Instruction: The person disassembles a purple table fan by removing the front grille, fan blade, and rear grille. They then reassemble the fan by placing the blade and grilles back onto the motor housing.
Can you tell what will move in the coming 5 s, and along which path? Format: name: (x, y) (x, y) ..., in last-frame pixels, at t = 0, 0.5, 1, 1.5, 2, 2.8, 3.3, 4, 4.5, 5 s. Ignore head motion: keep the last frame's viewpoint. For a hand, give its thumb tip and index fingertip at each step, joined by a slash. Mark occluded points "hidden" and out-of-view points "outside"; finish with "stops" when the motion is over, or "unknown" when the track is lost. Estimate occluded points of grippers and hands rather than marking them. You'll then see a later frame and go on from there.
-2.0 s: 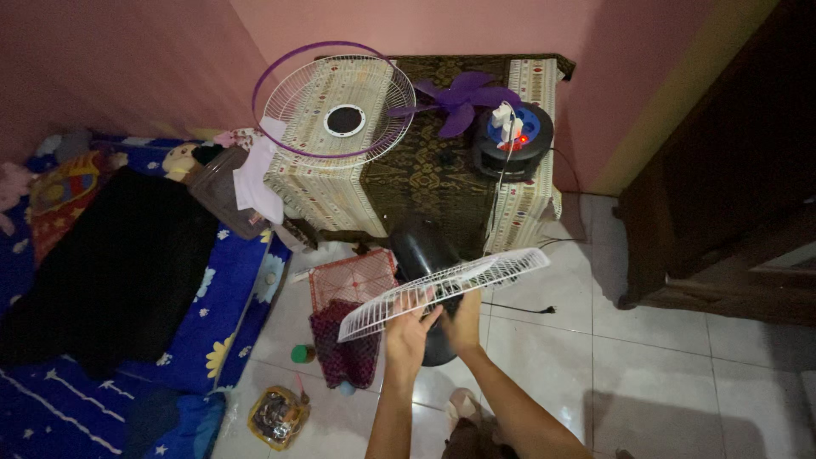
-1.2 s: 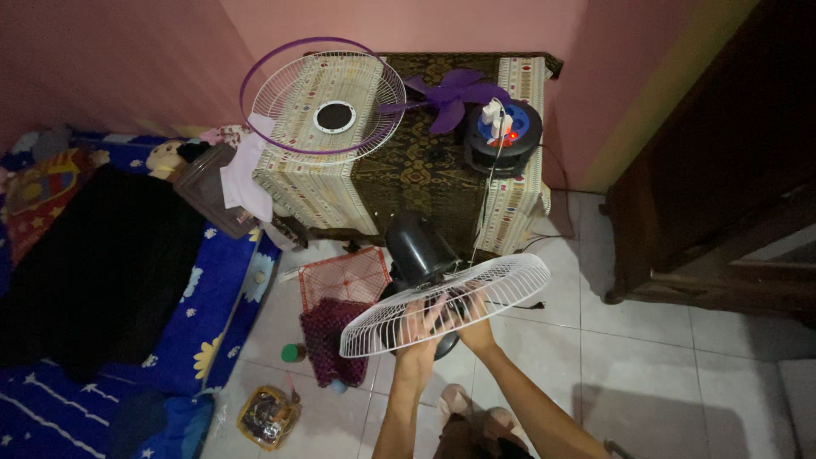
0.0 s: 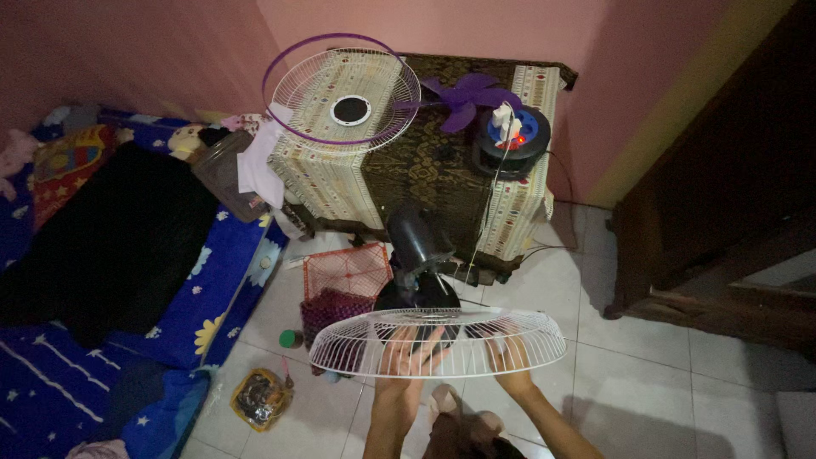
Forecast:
white wire rear fan grille: (433, 337) (443, 361) (421, 324) (433, 262) (462, 236) (407, 156) (333, 96) (331, 77) (343, 93) (346, 83)
black plastic grille lock nut: (486, 329) (530, 357) (495, 283) (601, 227) (651, 221) (555, 202) (505, 124) (459, 140) (445, 143) (445, 143)
left hand: (407, 363)/(408, 322) (390, 380)/(407, 344) (353, 312)/(355, 287) (321, 354)/(312, 336) (299, 334)/(335, 304) (296, 277)/(325, 257) (263, 210)/(288, 192) (303, 153)/(313, 142) (330, 145)/(341, 138) (337, 146)/(341, 147)
right hand: (488, 340)/(491, 333) (541, 368)/(549, 359) (515, 290)/(512, 274) (609, 230)/(621, 209) (653, 210)/(652, 197) (555, 191)/(522, 191) (494, 114)/(493, 109) (462, 143)/(459, 138) (441, 174)/(447, 175) (427, 163)/(434, 168)

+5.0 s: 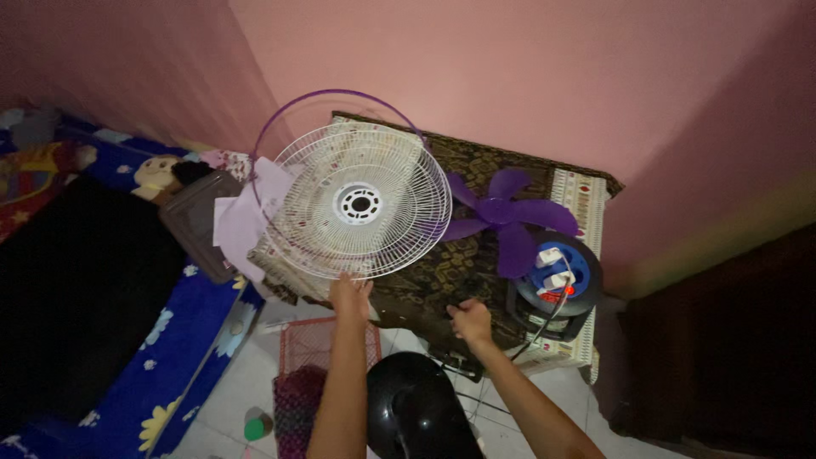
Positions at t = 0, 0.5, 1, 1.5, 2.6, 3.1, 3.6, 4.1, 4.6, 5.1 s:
black plastic grille lock nut: (474, 288) (473, 292) (478, 298) (489, 304) hidden hidden hidden hidden hidden hidden
black fan motor housing and stand: (430, 418) (430, 418) (430, 418) (430, 418) (430, 386) (427, 397) (431, 397) (451, 404) (443, 403) (440, 385)
left hand: (342, 272)/(346, 269) (350, 284)/(354, 277) (367, 306)/(372, 300) (380, 342)/(390, 333) (431, 417)/(391, 386) (424, 397)/(391, 382) (407, 434)/(399, 401) (451, 455)/(429, 429) (436, 443)/(426, 424) (428, 414)/(423, 399)
right hand: (451, 308)/(457, 311) (465, 309)/(474, 309) (479, 311)/(485, 317) (487, 313)/(485, 312) (448, 395)/(462, 371) (439, 395)/(448, 389) outside/(445, 392) (466, 456)/(480, 379) (441, 453)/(468, 395) (430, 431)/(462, 388)

